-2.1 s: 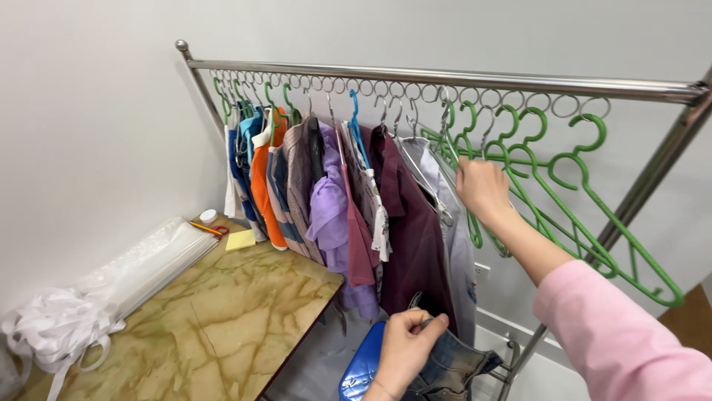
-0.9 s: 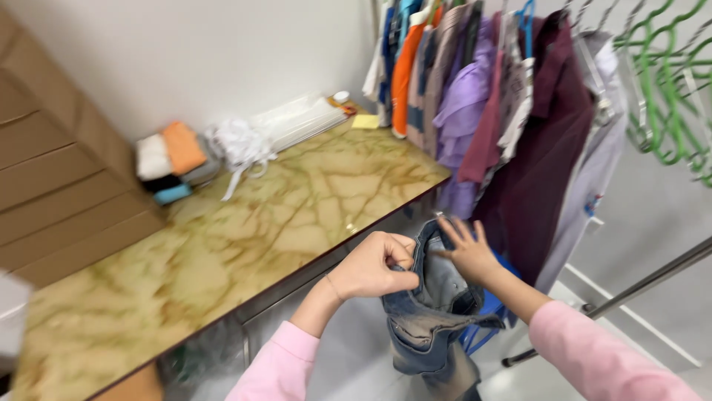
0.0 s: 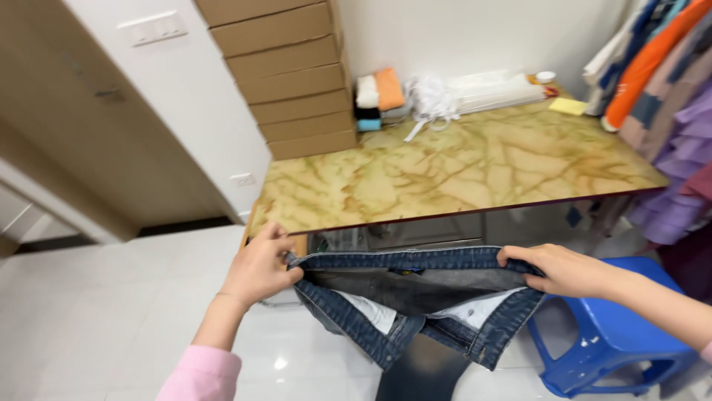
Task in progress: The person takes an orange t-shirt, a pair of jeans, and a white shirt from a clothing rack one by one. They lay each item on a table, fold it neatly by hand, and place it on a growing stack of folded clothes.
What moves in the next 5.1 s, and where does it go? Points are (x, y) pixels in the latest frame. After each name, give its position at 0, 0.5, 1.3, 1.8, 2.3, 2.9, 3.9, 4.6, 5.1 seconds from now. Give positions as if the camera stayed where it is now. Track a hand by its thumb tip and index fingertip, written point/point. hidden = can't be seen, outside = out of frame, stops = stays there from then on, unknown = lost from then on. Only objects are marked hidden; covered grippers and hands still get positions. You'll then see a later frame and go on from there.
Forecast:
faded blue jeans: (412, 312) (414, 328) (447, 337) (420, 307) (419, 302) (425, 320) (376, 266) (401, 200) (409, 186)
left hand: (296, 271)/(286, 265) (276, 303)/(297, 299) (310, 307)/(273, 314) (374, 247)/(364, 256) (428, 264)/(421, 227) (428, 265)/(411, 239) (372, 221)/(358, 190) (215, 188)/(201, 194) (272, 176)/(257, 189)
right hand: (527, 279)/(510, 270) (522, 272)/(510, 258) (564, 265)/(591, 241) (459, 228)/(472, 232) (417, 249)/(448, 230) (440, 264)/(468, 216) (410, 351)/(426, 352) (527, 134)/(534, 127) (442, 180)/(442, 161)

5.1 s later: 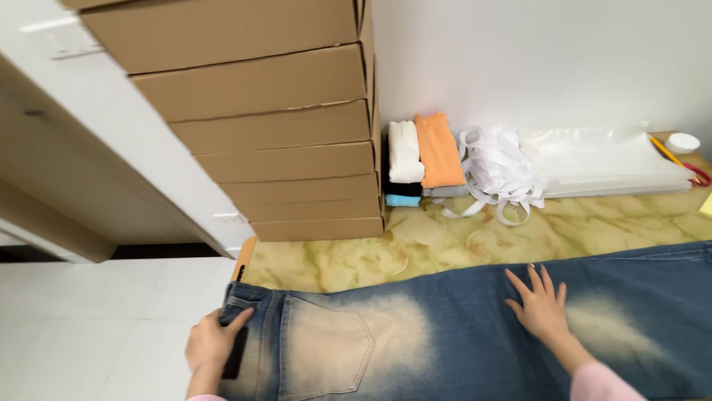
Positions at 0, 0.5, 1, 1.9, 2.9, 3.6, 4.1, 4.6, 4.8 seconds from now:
faded blue jeans: (467, 334) (477, 326) (469, 317) (482, 312) (503, 327) (462, 329) (461, 336) (436, 329) (438, 332)
left hand: (252, 308)/(231, 319) (320, 292)/(296, 268) (456, 366)/(442, 326) (479, 389)/(475, 353) outside/(378, 393) (290, 337)/(271, 338) (301, 374)/(332, 333) (315, 373)/(304, 348) (335, 366)/(333, 367)
right hand: (509, 299)/(510, 268) outside outside outside (710, 342)/outside (491, 353)/(485, 328) (383, 330)/(388, 299) (326, 325)/(327, 327) (352, 322)/(349, 315)

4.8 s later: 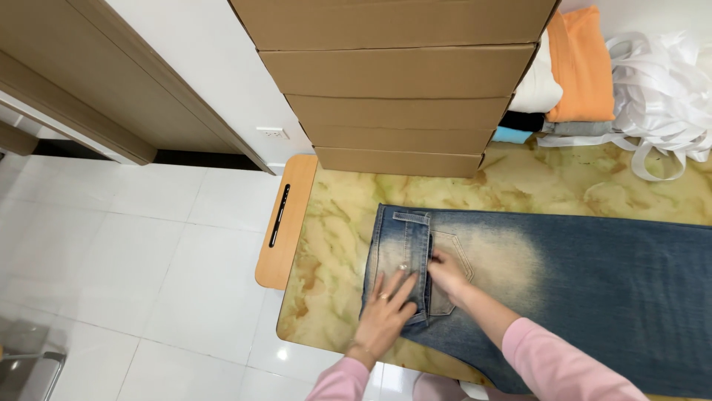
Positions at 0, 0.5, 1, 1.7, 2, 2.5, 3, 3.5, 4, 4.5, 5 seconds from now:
faded blue jeans: (534, 292) (542, 285) (560, 292) (575, 296) (581, 304) (606, 307) (612, 311) (620, 309) (663, 304) (694, 307) (688, 314)
left hand: (407, 309)/(406, 311) (381, 260)/(357, 256) (480, 281)/(452, 253) (448, 265)/(428, 256) (492, 274)/(441, 229) (513, 284)/(525, 263) (505, 267)/(446, 251) (512, 280)/(458, 231) (610, 321)/(601, 275) (664, 318)/(650, 275) (579, 314)/(525, 285)
right hand: (423, 263)/(417, 255) (408, 275)/(415, 261) (457, 252)/(443, 261) (490, 273)/(490, 249) (467, 295)/(474, 299) (517, 296)/(528, 316) (523, 296)/(527, 311) (521, 320)/(510, 292) (599, 253)/(564, 272) (645, 283)/(643, 268) (611, 263)/(593, 264)

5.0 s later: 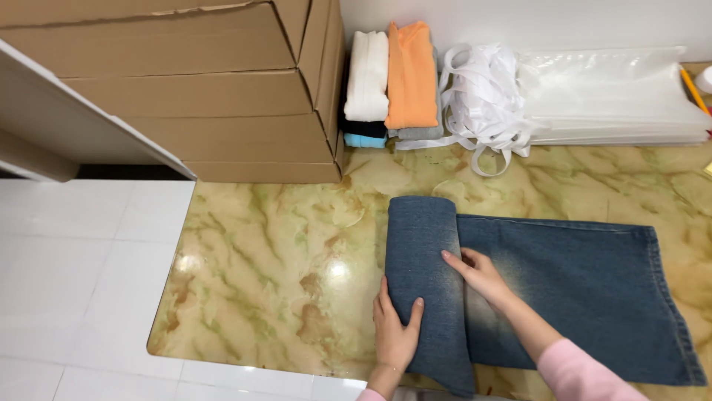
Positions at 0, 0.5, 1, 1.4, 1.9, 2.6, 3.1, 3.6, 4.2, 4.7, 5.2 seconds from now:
faded blue jeans: (501, 292) (516, 275) (567, 274) (563, 283) (545, 286) (544, 285) (562, 282) (561, 302) (575, 336) (598, 311) (540, 280)
left hand: (419, 300)/(383, 278) (455, 285)/(417, 263) (597, 327)/(590, 292) (538, 260)/(503, 222) (609, 338)/(555, 307) (592, 349)/(581, 315) (581, 253)/(605, 253) (498, 271)/(520, 274) (530, 268)/(554, 270) (533, 227)/(509, 208) (526, 291)/(512, 274)
right hand: (445, 252)/(441, 253) (472, 254)/(474, 235) (572, 260)/(567, 257) (556, 267)/(539, 275) (583, 292)/(602, 269) (583, 295)/(603, 270) (468, 356)/(535, 302) (501, 389)/(542, 328) (579, 388)/(600, 336) (607, 339)/(641, 300) (569, 293)/(564, 295)

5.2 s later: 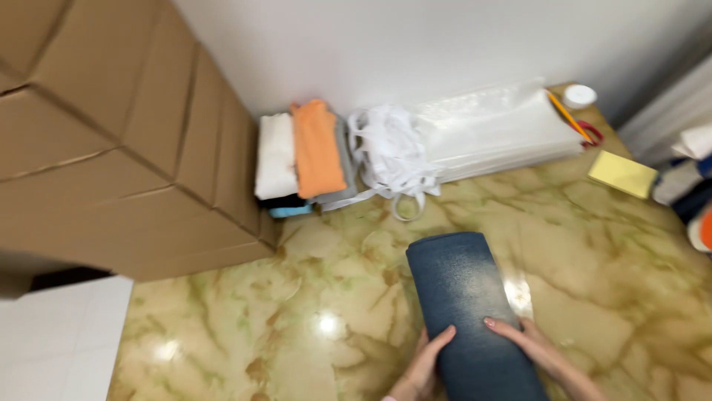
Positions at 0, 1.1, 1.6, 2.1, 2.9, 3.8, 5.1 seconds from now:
faded blue jeans: (467, 312) (381, 269) (394, 241) (409, 208) (393, 159) (387, 160) (375, 165)
bundle of white ribbons: (392, 154) (392, 154) (404, 153) (409, 139) (460, 149) (475, 143) (456, 153)
left hand: (453, 327)/(446, 310) (371, 298)/(354, 280) unknown
right hand: (490, 321)/(495, 320) (386, 143)/(433, 113) (371, 186)/(361, 167) (393, 191)/(376, 166) (467, 160)/(460, 165) (432, 165)/(409, 138) (551, 284)/(542, 274)

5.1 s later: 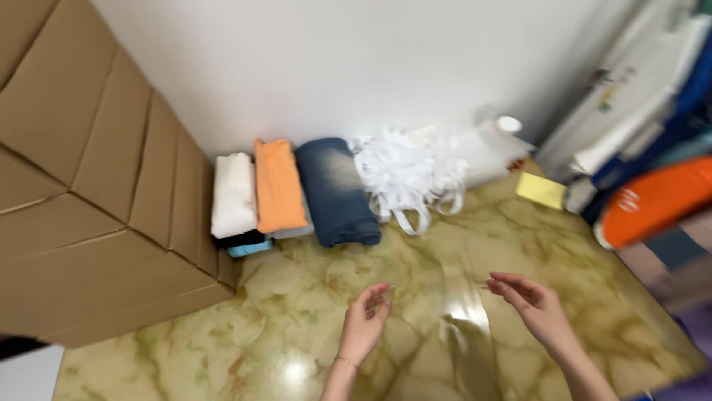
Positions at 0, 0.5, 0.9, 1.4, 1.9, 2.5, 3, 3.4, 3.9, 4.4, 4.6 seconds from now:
left hand: (388, 303)/(389, 288) (477, 335)/(485, 322) (625, 390)/(639, 382) outside outside outside outside unknown
right hand: (499, 287)/(491, 279) outside outside outside outside outside outside outside outside outside unknown

